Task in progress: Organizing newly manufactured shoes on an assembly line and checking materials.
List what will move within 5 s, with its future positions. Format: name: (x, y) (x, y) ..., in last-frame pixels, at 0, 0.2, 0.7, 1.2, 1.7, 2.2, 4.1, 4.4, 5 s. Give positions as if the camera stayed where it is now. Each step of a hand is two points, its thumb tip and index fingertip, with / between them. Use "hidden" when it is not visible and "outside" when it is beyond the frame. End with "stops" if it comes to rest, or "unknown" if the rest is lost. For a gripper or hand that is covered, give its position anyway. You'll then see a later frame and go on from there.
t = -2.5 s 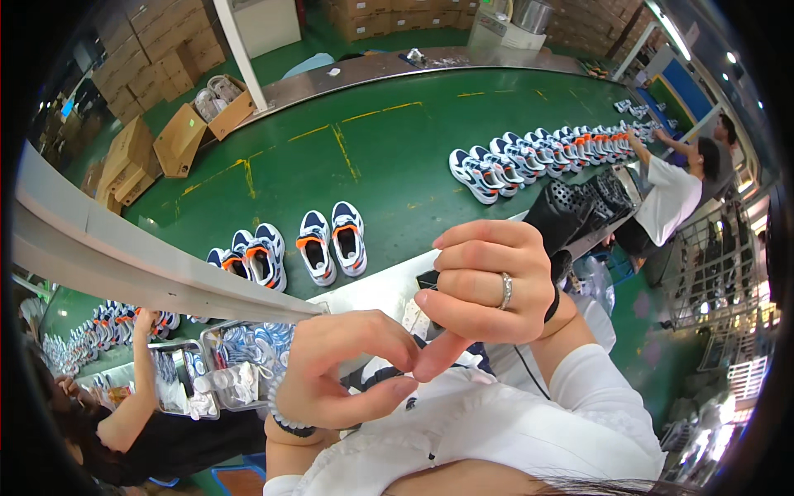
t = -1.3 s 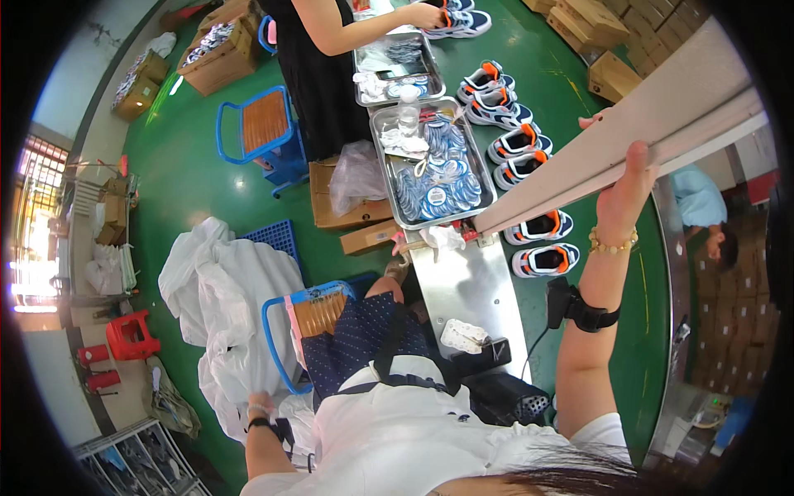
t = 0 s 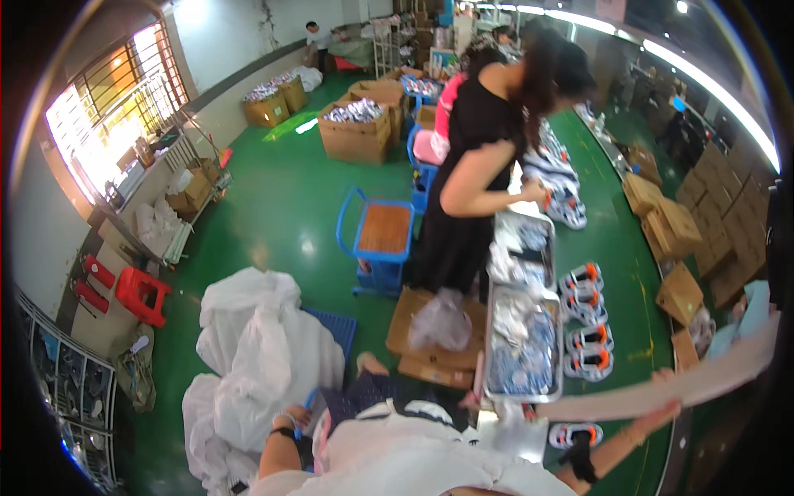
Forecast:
left hand: (314, 411)/(319, 416) (304, 389)/(306, 394) (282, 304)/(286, 308) (268, 327)/(270, 336) (279, 319)/(286, 319) (269, 294)/(274, 296) (260, 270)/(263, 272) (246, 275)/(248, 279) (239, 275)/(242, 281)
right hand: (682, 403)/(681, 377) (654, 358)/(658, 345) (478, 134)/(482, 137) (356, 92)/(356, 95) (249, 146)/(249, 150) (179, 201)/(184, 205) (198, 321)/(182, 329) (183, 318)/(168, 320) (242, 341)/(239, 350)

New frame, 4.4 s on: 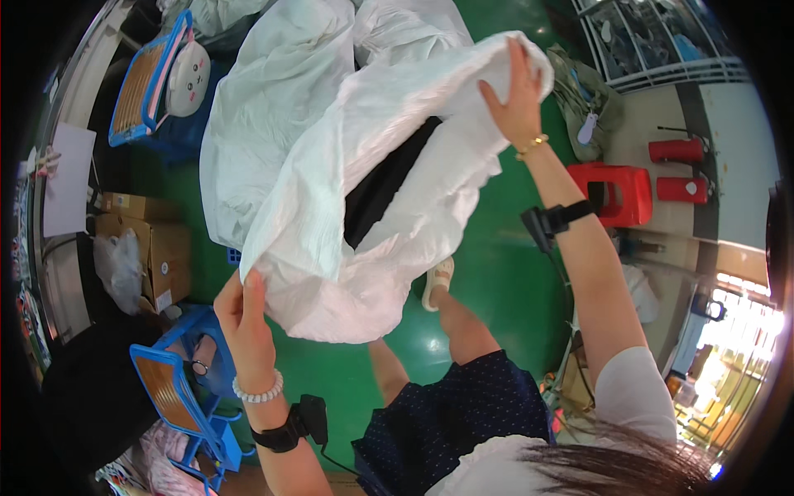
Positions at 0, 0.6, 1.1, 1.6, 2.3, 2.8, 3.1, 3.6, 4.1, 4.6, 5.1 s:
white woven sack: (378, 205) (384, 207) (382, 178) (379, 169) (361, 200) (406, 239) (406, 252) (387, 297) (379, 281) (377, 274) (382, 243)
left hand: (244, 280)/(255, 272) (303, 275)/(295, 260) (308, 305)/(312, 316) (223, 319)/(229, 304) (241, 168)/(223, 160) (391, 350)/(367, 346) (400, 387)/(386, 389) (334, 394)/(316, 398) (344, 390)/(339, 385) (353, 380)/(347, 381) (360, 358)/(352, 364)
right hand: (474, 82)/(503, 41) (366, 149)/(364, 128) (339, 137)/(329, 111) (336, 113)/(321, 87) (484, 207)/(469, 197) (464, 228)/(452, 223) (388, 273)/(380, 264) (396, 327)/(395, 325) (390, 274)/(390, 265) (390, 285)/(388, 271) (391, 269)/(390, 251)

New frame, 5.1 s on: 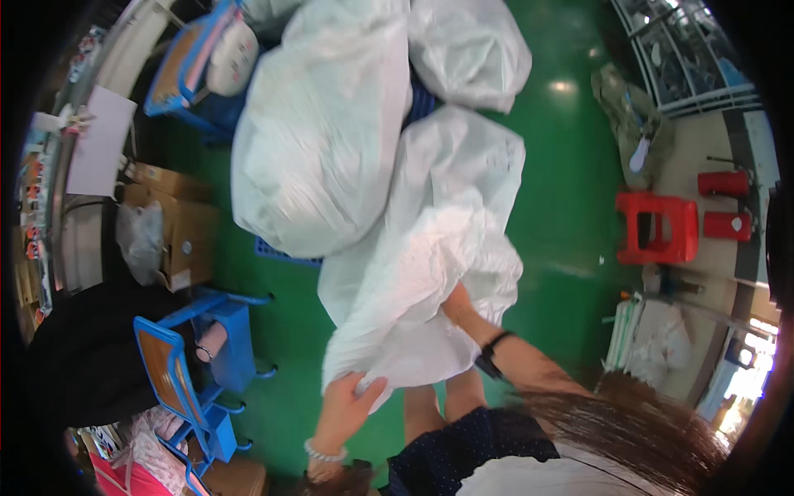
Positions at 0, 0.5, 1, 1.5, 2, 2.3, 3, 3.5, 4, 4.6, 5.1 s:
white woven sack: (424, 254) (397, 227) (397, 227) (397, 227) (397, 227) (397, 227) hidden hidden hidden hidden hidden
left hand: (383, 382)/(373, 387) (519, 434)/(446, 331) unknown
right hand: (428, 286)/(430, 266) (597, 321)/(596, 300) unknown

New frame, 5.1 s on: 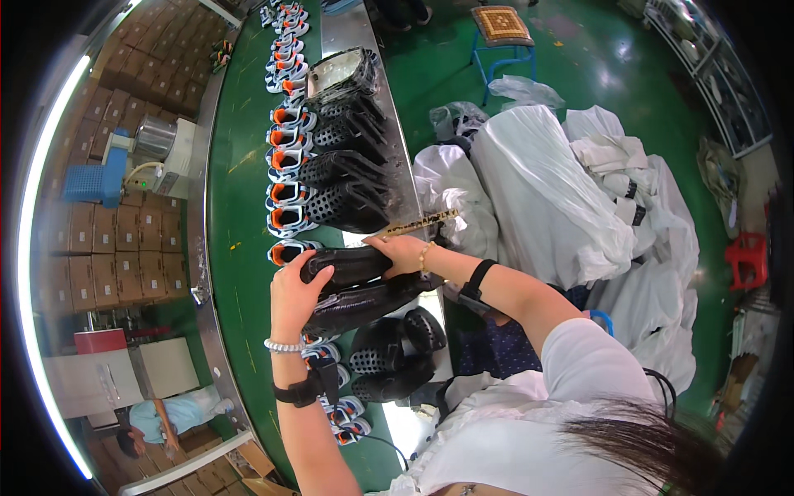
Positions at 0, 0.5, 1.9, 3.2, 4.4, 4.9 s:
black perforated plastic shoe insert: (347, 265) (347, 266) (285, 356) stops
left hand: (326, 270)/(309, 254) (321, 271)/(301, 255) outside outside outside outside
right hand: (386, 279)/(365, 239) (388, 277)/(375, 243) outside/(313, 490) outside outside outside

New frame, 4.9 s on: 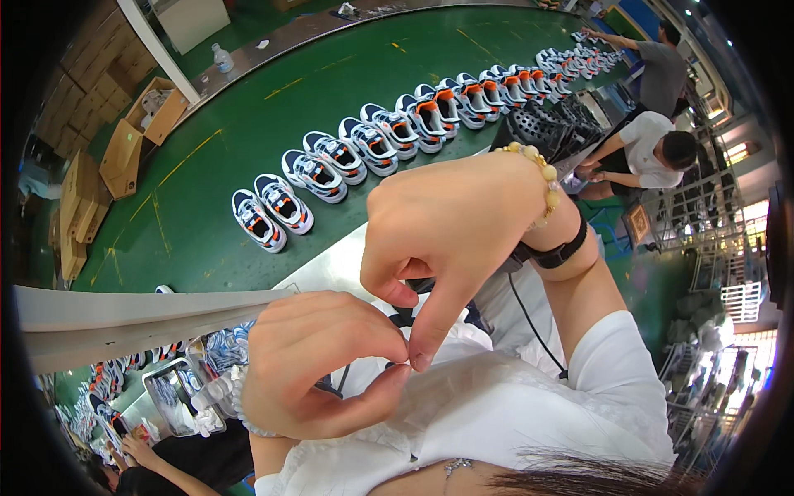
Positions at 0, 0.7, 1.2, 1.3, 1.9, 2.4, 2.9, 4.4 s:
left hand: (395, 363)/(396, 356) (423, 330)/(430, 321) (428, 317)/(441, 301) (426, 307)/(445, 299) (428, 297)/(448, 286) (464, 275)/(480, 251) (462, 261)/(483, 250) (487, 223)/(508, 201)
right hand: (421, 365)/(438, 283) (450, 348)/(447, 308) (460, 328)/(450, 311) (465, 324)/(458, 304) (462, 311)/(469, 299) (494, 297)/(466, 299) (492, 282)/(481, 287) (501, 239)/(520, 245)

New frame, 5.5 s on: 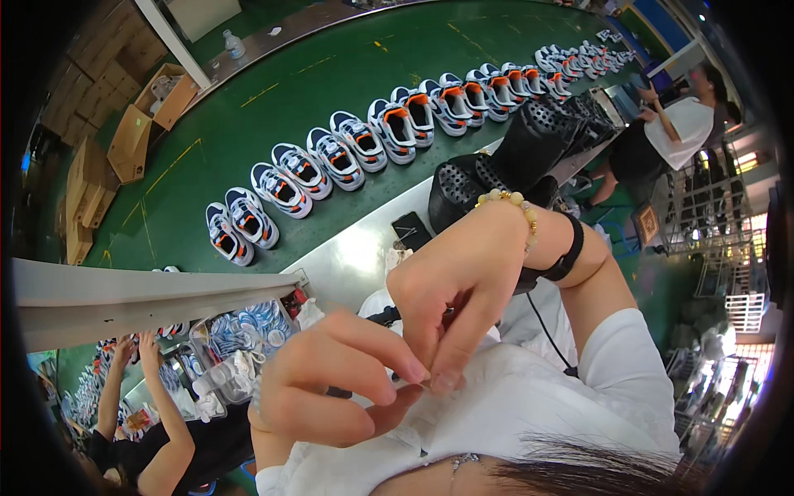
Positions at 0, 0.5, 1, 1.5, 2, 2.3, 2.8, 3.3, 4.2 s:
left hand: (419, 386)/(364, 417) (458, 401)/(431, 428) (485, 347)/(519, 328) (517, 334)/(562, 311) (580, 302)/(609, 262) (586, 279)/(624, 237) (628, 252)/(663, 216) (655, 239)/(678, 202) (671, 221)/(692, 202)
right hand: (442, 394)/(460, 382) (490, 384)/(508, 372) (532, 364)/(556, 347) (573, 348)/(594, 331) (595, 324)/(601, 328) (617, 299)/(628, 296) (649, 281)/(648, 286) (665, 262)/(659, 250) (681, 260)/(673, 262)

